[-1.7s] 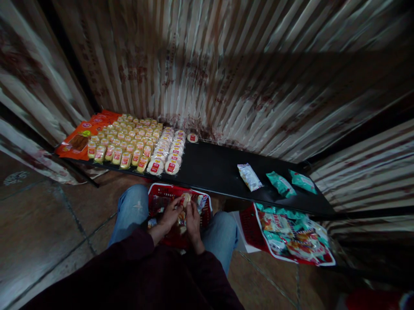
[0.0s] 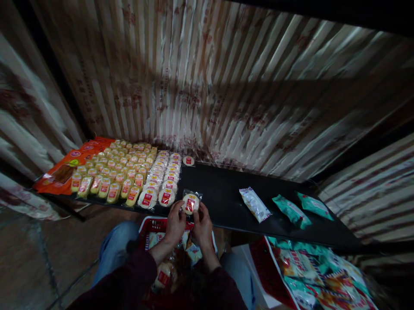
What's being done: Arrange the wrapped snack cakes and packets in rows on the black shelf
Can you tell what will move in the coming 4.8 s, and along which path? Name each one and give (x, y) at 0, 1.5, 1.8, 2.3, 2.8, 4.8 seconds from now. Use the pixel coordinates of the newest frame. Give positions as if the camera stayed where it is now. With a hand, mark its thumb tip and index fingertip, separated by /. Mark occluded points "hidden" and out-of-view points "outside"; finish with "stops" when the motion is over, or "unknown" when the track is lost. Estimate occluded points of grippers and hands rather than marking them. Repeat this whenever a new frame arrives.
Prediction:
round white wrapped cake with red label: (191, 203) (192, 173) (192, 171) (191, 166) (189, 166) (188, 168)
left hand: (181, 213)/(185, 202) (194, 180)/(191, 173) (193, 176)/(189, 170) (197, 172)/(195, 167) (196, 171)/(197, 168) unknown
right hand: (197, 210)/(200, 203) (197, 180)/(197, 174) (196, 177)/(196, 171) (195, 173)/(194, 168) (194, 173)/(194, 168) unknown

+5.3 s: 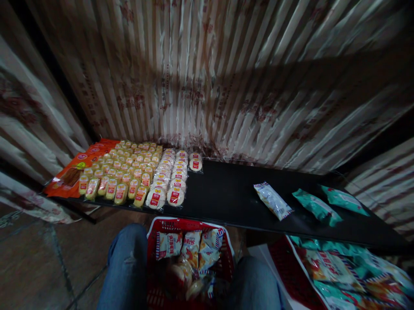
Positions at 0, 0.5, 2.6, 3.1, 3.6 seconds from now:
white snack packet with blue striped ends: (191, 247) (191, 247) (174, 251) (189, 237) (212, 241)
white snack packet with blue striped ends: (169, 245) (169, 245) hidden (174, 237) hidden

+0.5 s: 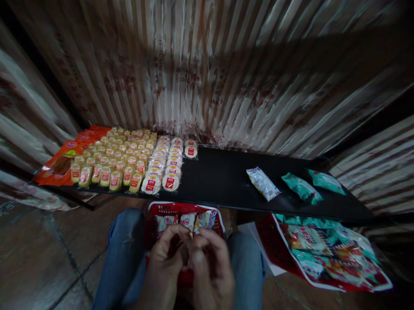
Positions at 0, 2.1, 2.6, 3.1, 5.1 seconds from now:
white snack packet with blue striped ends: (188, 222) (171, 230) (184, 218) (204, 220) (204, 220)
right hand: (190, 257)/(188, 238) (161, 246)/(162, 220) (189, 230)/(192, 213) (176, 230)/(171, 228) unknown

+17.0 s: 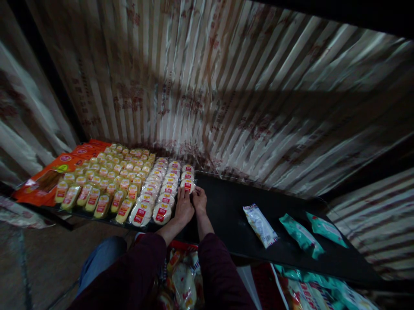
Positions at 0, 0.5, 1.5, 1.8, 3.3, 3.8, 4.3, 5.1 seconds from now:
round white wrapped cake with red label: hidden hidden hidden hidden hidden outside (147, 297) (166, 277)
left hand: (187, 204)/(188, 190) (186, 199)/(187, 189) (188, 208)/(190, 198) (187, 224)/(190, 213) unknown
right hand: (194, 191)/(194, 188) (193, 190)/(193, 188) (194, 199)/(193, 194) (191, 213)/(186, 208) unknown

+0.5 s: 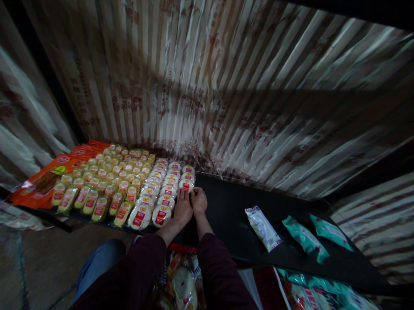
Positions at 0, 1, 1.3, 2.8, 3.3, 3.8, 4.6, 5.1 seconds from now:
round white wrapped cake with red label: hidden hidden hidden hidden outside (147, 303) (166, 283) (164, 287)
left hand: (186, 201)/(187, 191) (188, 210)/(191, 200) (187, 227)/(190, 216) unknown
right hand: (193, 192)/(193, 189) (194, 201)/(194, 196) (191, 216)/(187, 211) unknown

